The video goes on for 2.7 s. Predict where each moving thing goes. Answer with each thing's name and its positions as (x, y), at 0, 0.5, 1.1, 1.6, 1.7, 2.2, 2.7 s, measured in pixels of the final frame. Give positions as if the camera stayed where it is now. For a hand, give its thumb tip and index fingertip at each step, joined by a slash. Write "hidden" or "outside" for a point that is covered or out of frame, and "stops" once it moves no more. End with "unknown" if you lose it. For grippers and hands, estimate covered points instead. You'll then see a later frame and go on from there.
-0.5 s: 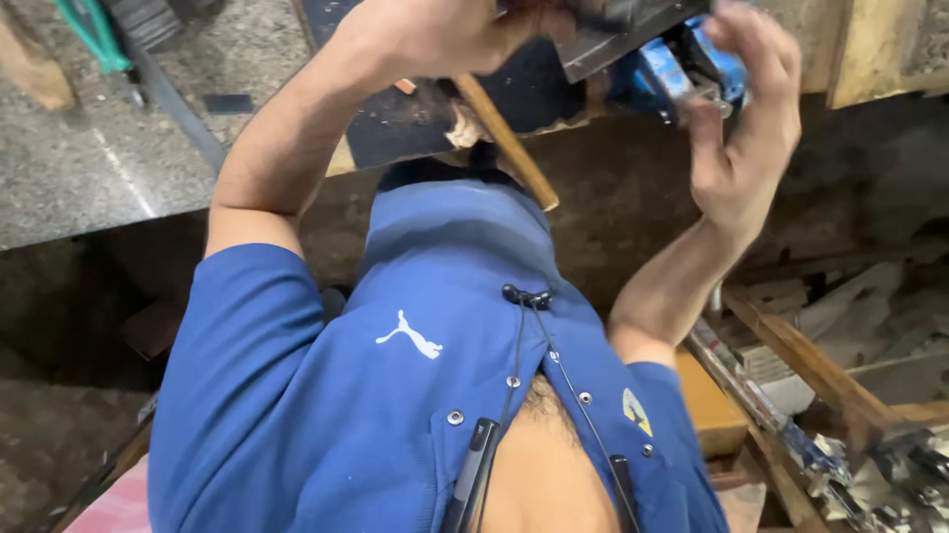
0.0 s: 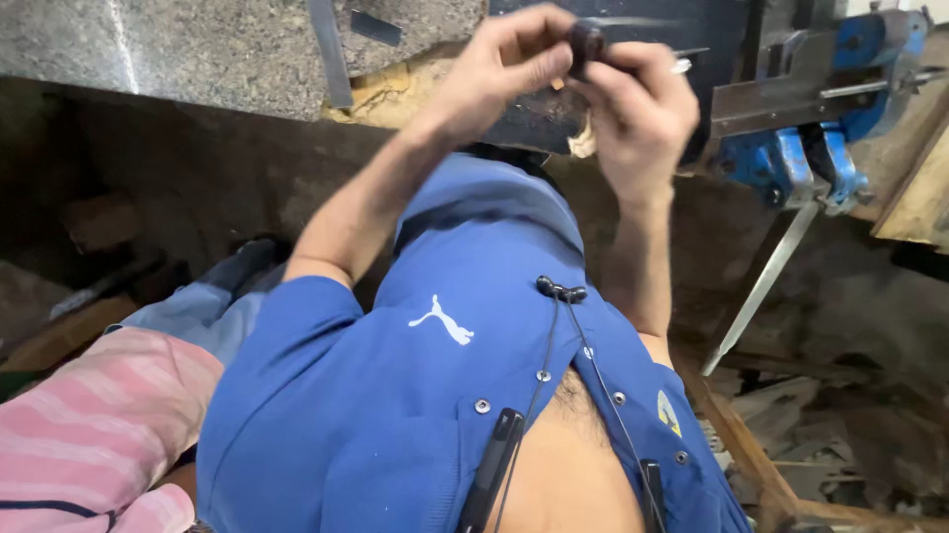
curved wooden template block: (558, 83) (528, 41) (547, 26) (578, 36) (576, 36) (577, 30) hidden
bent steel strip: (584, 44) (558, 28) (524, 8) (547, 24) (545, 24) hidden hidden
right hand: (578, 80)/(593, 64) (531, 50)/(549, 8) (510, 52)/outside (534, 63)/(606, 16) (535, 60)/(602, 18) (569, 46)/(610, 10) (601, 24)/(611, 16)

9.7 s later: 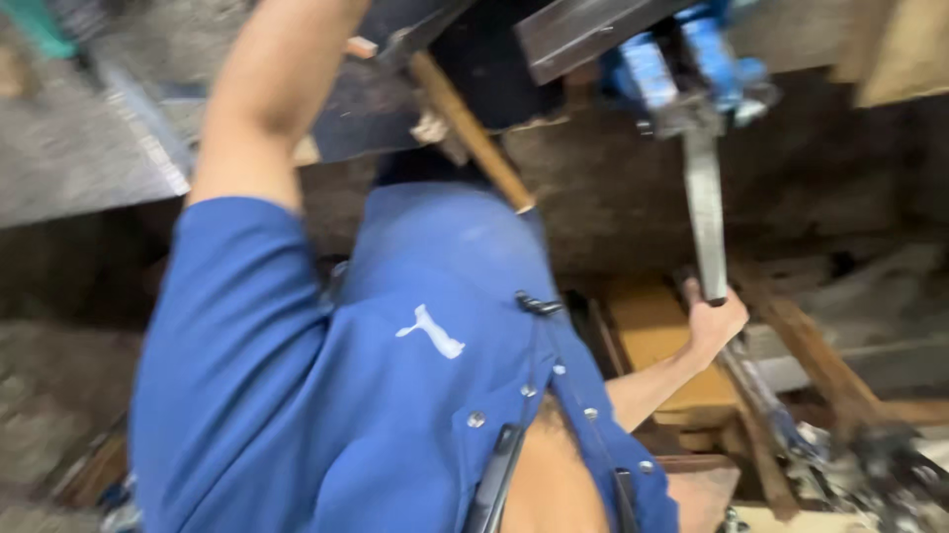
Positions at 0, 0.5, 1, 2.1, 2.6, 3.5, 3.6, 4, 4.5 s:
curved wooden template block: (360, 49) (360, 49) (360, 49) outside (233, 38) (266, 107) (267, 118) (250, 110) (275, 115)
bent steel strip: hidden hidden hidden (296, 36) (291, 64) (270, 55) (279, 63) (256, 71) (286, 82)
long steel lever of the blue bender: (706, 215) (720, 206) (674, 202) stops
right hand: (693, 284)/(709, 291) (696, 281)/(717, 288) (716, 131)/(740, 90) (394, 1)/outside (234, 64)/(166, 12) (269, 115)/(202, 84) (285, 134)/(195, 93) (275, 130)/(175, 98) (253, 118)/(249, 107)

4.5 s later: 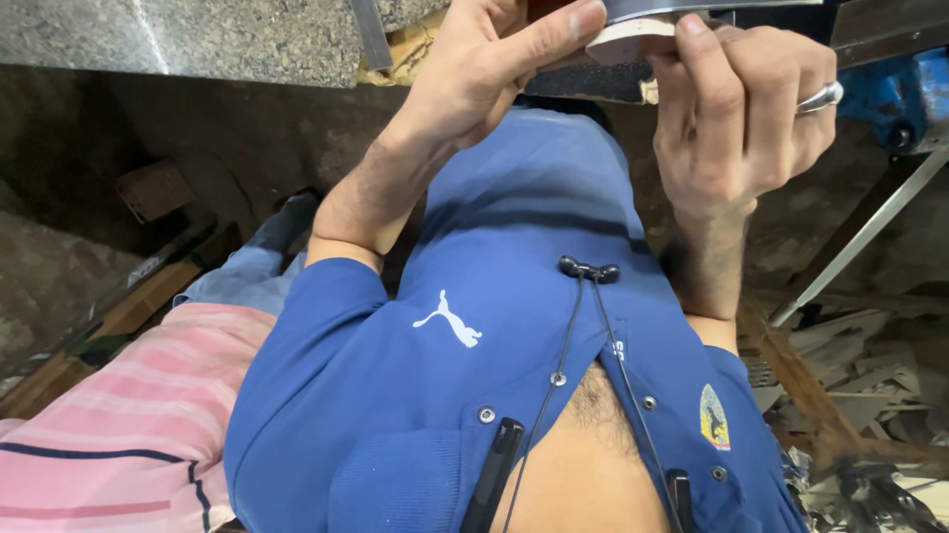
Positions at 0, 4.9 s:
curved wooden template block: (633, 38) (571, 14)
long steel lever of the blue bender: (857, 240) (733, 261)
right hand: (643, 33)/(689, 20) (708, 324)/(720, 330)

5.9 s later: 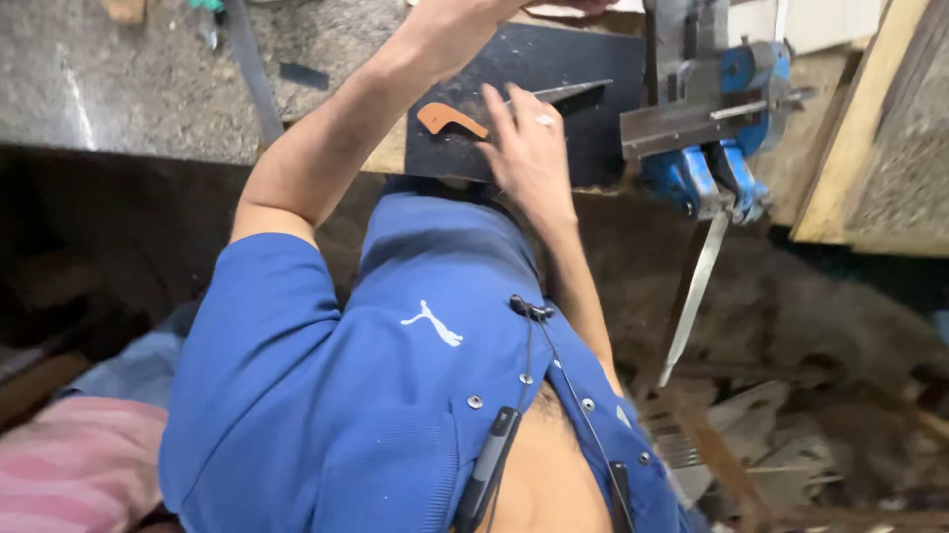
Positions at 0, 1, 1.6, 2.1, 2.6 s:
curved wooden template block: (446, 117) (432, 46) (458, 89) (463, 96) (452, 104)
bent steel strip: hidden outside (493, 28) (491, 39) (492, 55)
right hand: (494, 150)/(500, 101) (545, 29)/(557, 6) (571, 72)/(586, 45) (561, 95)/(584, 62) (531, 105)/(555, 67)

